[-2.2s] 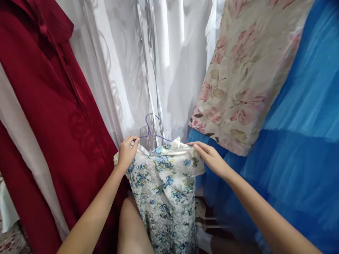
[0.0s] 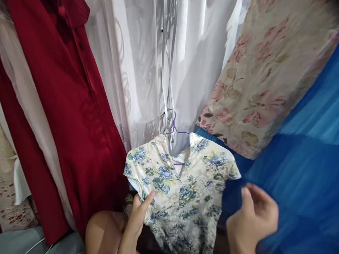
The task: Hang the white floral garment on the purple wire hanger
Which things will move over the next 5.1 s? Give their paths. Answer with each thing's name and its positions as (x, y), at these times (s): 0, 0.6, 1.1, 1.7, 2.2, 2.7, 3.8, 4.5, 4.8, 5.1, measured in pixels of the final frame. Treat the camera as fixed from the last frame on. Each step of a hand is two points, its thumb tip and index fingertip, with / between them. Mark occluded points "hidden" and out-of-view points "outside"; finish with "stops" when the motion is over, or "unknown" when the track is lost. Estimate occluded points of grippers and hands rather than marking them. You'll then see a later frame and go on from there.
white floral garment: (181, 194) (173, 189) (182, 178) (182, 181) (181, 182) (181, 189) (177, 190) (173, 186) (170, 178) (185, 181)
left hand: (153, 192)/(149, 185) (150, 192)/(137, 180) (178, 196)/(178, 188) (177, 165)/(175, 168) (178, 165)/(175, 164) (179, 176)/(180, 177) (172, 151)/(173, 153) (160, 133)/(160, 132) (134, 137)/(129, 134) (139, 159)/(135, 157)
right hand: (239, 185)/(244, 181) (178, 183)/(180, 196) (179, 189)/(178, 201) (175, 189)/(175, 198) (182, 190)/(182, 199) (181, 184)/(185, 179) (179, 153)/(176, 157) (173, 157)/(176, 163) (171, 173)/(172, 179) (181, 180)/(182, 188)

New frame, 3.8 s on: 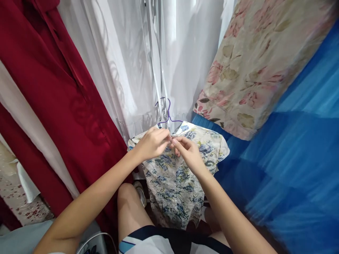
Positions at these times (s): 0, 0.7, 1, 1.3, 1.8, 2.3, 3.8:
white floral garment: (175, 176) (171, 173) (169, 166) (184, 167) (196, 183) (183, 212) (164, 175)
left hand: (168, 141)/(169, 142) (154, 124)/(153, 122) (130, 131)/(125, 128) (138, 151)/(134, 150) (170, 170)/(169, 166) (182, 186)/(181, 178) (131, 144)/(131, 146)
right hand: (175, 142)/(172, 146) (170, 146)/(173, 152) (169, 161)/(171, 167) (180, 166)/(181, 174) (206, 171)/(208, 177) (183, 185)/(185, 191) (179, 145)/(182, 151)

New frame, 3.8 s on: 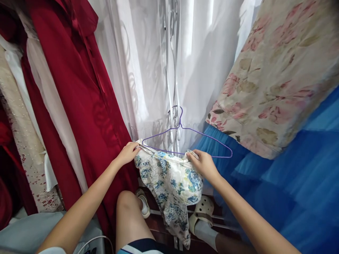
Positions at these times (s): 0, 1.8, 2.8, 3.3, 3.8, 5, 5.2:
white floral garment: (171, 185) (186, 185) hidden hidden (165, 181) (182, 182) (177, 183)
purple wire hanger: (183, 141) (183, 141) hidden hidden (166, 139) stops
left hand: (140, 149)/(140, 151) (145, 143)/(147, 142) unknown

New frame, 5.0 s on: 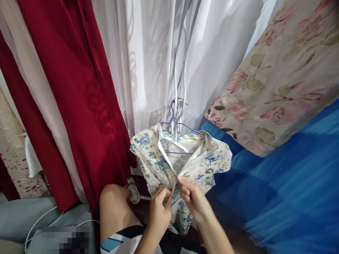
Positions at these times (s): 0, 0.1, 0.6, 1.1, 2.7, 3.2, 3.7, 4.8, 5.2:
white floral garment: (179, 173) (174, 174) (176, 177) (177, 173) (171, 175) (177, 203) (217, 211) (183, 180) (170, 172)
left hand: (170, 198)/(173, 201) (169, 200)/(173, 201) (163, 170)/(166, 156) (153, 122)/(155, 121) (149, 174)/(149, 175) (184, 182)/(187, 171) (190, 217)/(175, 227) (135, 161)/(140, 161) (129, 135)/(134, 134)
right hand: (176, 176)/(182, 188) (179, 153)/(185, 161) (175, 145)/(178, 153) (173, 150)/(175, 157) (181, 183)/(188, 194) (175, 189)/(171, 189) (235, 173)/(236, 180) (199, 139)/(194, 142) (190, 142)/(184, 139)

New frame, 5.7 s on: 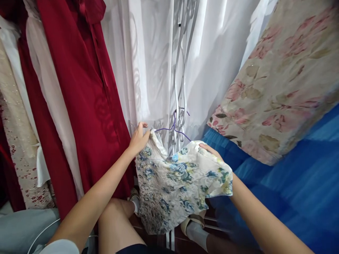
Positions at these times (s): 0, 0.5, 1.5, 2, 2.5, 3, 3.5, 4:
white floral garment: (175, 183) (188, 190) (163, 208) (152, 217) (182, 175) (179, 181) (176, 182) (174, 184)
purple wire hanger: (174, 134) (174, 134) (178, 165) (181, 187) (207, 140) (187, 142) (191, 135) (191, 135)
left hand: (147, 130)/(147, 127) (144, 142)/(141, 149) unknown

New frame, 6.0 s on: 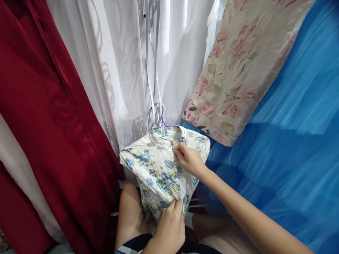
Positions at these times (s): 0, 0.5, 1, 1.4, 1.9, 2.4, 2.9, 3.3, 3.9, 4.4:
white floral garment: (165, 175) (171, 182) (170, 180) (171, 180) (172, 180) (168, 183) (164, 174) (175, 180) (193, 212) (194, 192)
left hand: (180, 219)/(187, 205) (169, 161)/(171, 157) (170, 143)/(169, 148) (169, 142)/(169, 146) (167, 139)/(168, 144) (164, 140)/(165, 145) (121, 131)/(124, 136) (140, 160)/(141, 164) (188, 176)/(189, 174) (163, 213)/(163, 207)
right hand: (176, 151)/(175, 151) (176, 149)/(175, 149) (173, 151)/(173, 153) (172, 151)/(173, 154) (175, 150)/(172, 150) (164, 144)/(166, 149) (170, 171)/(176, 172) (189, 169)/(191, 174) (193, 173)/(182, 187) (194, 161)/(193, 156)

